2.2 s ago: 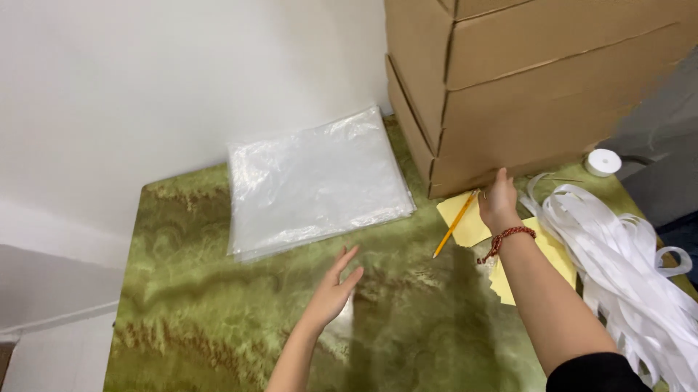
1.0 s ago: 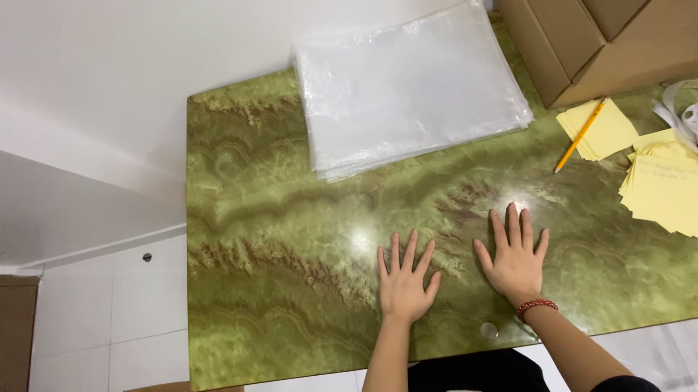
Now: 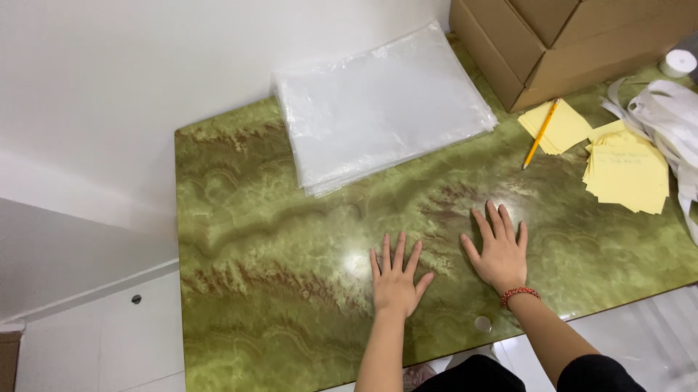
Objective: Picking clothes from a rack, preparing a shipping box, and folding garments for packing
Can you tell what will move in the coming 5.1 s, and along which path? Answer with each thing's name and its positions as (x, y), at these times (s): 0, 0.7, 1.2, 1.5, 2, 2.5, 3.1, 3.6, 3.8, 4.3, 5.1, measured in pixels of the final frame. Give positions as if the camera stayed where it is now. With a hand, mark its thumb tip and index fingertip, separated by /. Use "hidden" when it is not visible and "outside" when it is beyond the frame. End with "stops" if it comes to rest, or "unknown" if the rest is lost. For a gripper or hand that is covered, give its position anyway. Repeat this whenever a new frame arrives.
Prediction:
left hand: (435, 273)/(421, 243) (427, 280)/(419, 244) (427, 280)/(420, 244) (424, 285)/(417, 248) (423, 282)/(416, 248) (425, 269)/(410, 249) (636, 254)/(632, 235) outside outside unknown
right hand: (462, 235)/(472, 211) (465, 237)/(479, 209) (465, 236)/(479, 207) (465, 236)/(480, 207) (468, 245)/(482, 214) (483, 264)/(493, 229) outside outside outside unknown

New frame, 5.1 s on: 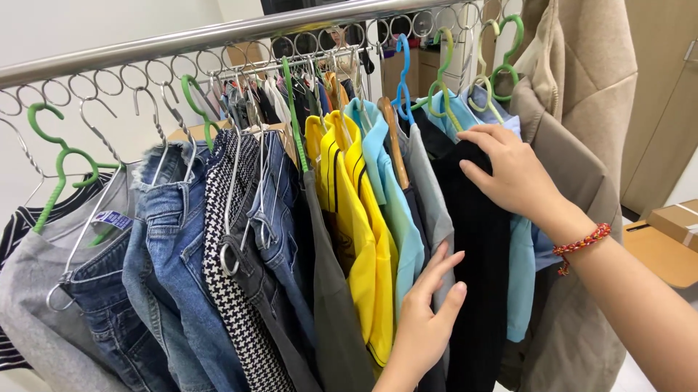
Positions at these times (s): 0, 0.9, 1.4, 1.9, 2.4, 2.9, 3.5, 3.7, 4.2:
light blue polo shirt: (519, 245) (497, 227) (487, 239) (493, 255) (494, 263) (493, 268) (501, 273) (501, 271) (528, 293)
thin wire hanger: (493, 107) (493, 107) (493, 107) (493, 107) (493, 107) (493, 107) (493, 107) (493, 107) (501, 125)
left hand: (463, 284)/(465, 253) (514, 256)/(493, 216) (478, 184)/(474, 164) (500, 200)/(511, 178) (508, 206)/(523, 191) (509, 211)/(515, 181) (497, 215)/(519, 177) (509, 220)/(522, 181) (544, 214)/(537, 159)
right hand: (465, 164)/(460, 136) (475, 163)/(485, 169) (491, 226)/(480, 170) (507, 207)/(503, 205) (509, 215)/(520, 202) (520, 242)/(520, 235) (522, 226)/(515, 229) (533, 234)/(525, 247) (537, 200)/(534, 201)

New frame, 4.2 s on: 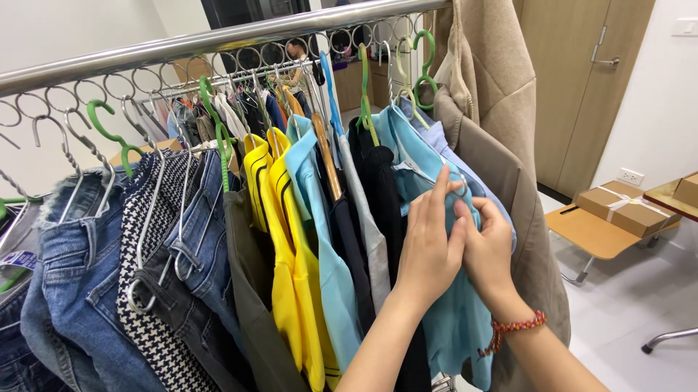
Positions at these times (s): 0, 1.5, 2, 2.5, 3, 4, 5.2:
light blue polo shirt: (456, 294) (438, 318) (455, 330) (486, 390) outside hidden outside
thin wire hanger: (408, 139) (426, 104) (409, 158) (409, 158) hidden hidden hidden
left hand: (459, 219)/(445, 169) (425, 242)/(422, 248) (431, 271)/(432, 272) outside/(439, 354) outside unknown
right hand: (460, 204)/(457, 205) (465, 45)/(453, 47) (447, 241)/(442, 212) (468, 302)/(462, 309) outside outside outside

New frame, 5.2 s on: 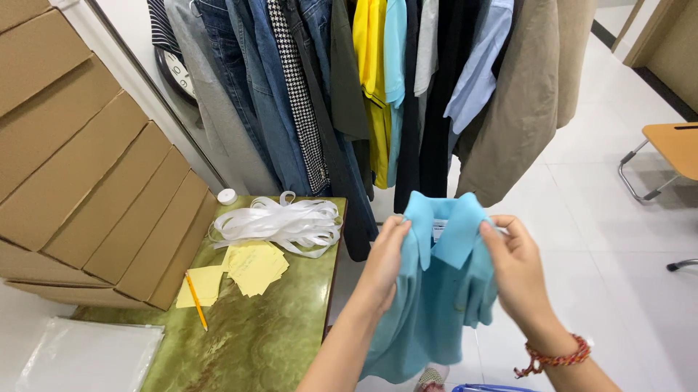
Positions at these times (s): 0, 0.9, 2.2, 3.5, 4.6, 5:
light blue polo shirt: (434, 289) (401, 323) (438, 264) (393, 237) outside outside
left hand: (409, 224)/(413, 234) (407, 260)/(405, 243) (416, 319)/(402, 303) (311, 329)/(297, 317) outside outside
right hand: (485, 226)/(482, 227) (429, 267)/(409, 252) (445, 218)/(454, 202) (406, 177)/(412, 166) outside/(99, 385) outside

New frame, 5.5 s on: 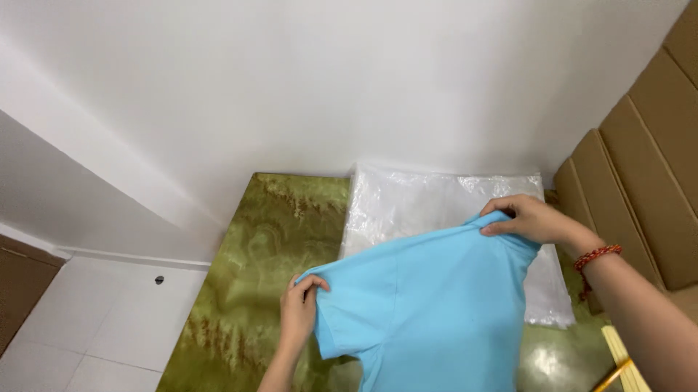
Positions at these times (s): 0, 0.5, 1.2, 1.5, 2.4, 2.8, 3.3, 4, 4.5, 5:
light blue polo shirt: (442, 316) (430, 311) (426, 331) (430, 337) (446, 332) (443, 330) (437, 352) (437, 363) (433, 387) outside
left hand: (312, 289)/(326, 293) (332, 285)/(335, 287) (352, 326)/(344, 285) (355, 335)/(390, 293) (407, 257)/(403, 244) (418, 237)/(420, 249) (411, 286)/(413, 266) (416, 293)/(421, 283) (413, 337)/(414, 311) (406, 337)/(402, 323)
right hand: (482, 232)/(480, 227) (469, 239)/(477, 232) (398, 326)/(392, 287) (418, 295)/(406, 284) (489, 254)/(496, 253) (496, 263)/(484, 254) (481, 323)/(479, 292) (488, 321)/(488, 305) (490, 363)/(490, 354) (483, 361)/(480, 337)

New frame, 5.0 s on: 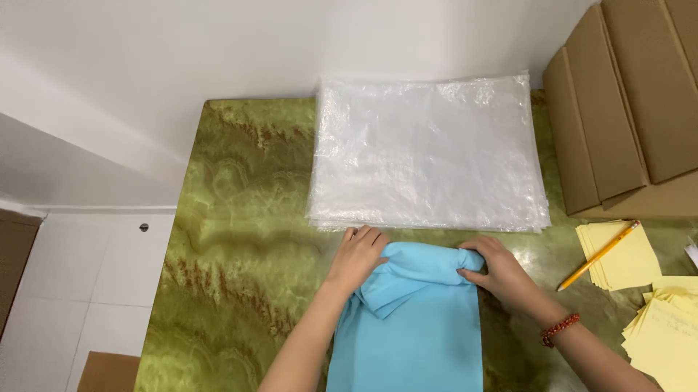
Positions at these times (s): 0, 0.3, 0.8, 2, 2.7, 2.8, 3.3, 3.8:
light blue polo shirt: (412, 314) (411, 331) (405, 351) (411, 386) outside outside (405, 384) outside
left hand: (386, 258)/(380, 246) (377, 281)/(377, 283) (372, 305)/(364, 289) (363, 318)/(377, 310) (361, 365)/(358, 356) (361, 363)/(360, 352) (346, 326)/(344, 313) (318, 361)/(330, 353)
right hand: (460, 273)/(458, 251) (463, 302)/(465, 287) (454, 312)/(455, 271) (475, 337)/(480, 338) (457, 346)/(466, 309) (434, 368)/(442, 313) (441, 345)/(444, 311) (445, 391)/(444, 364)

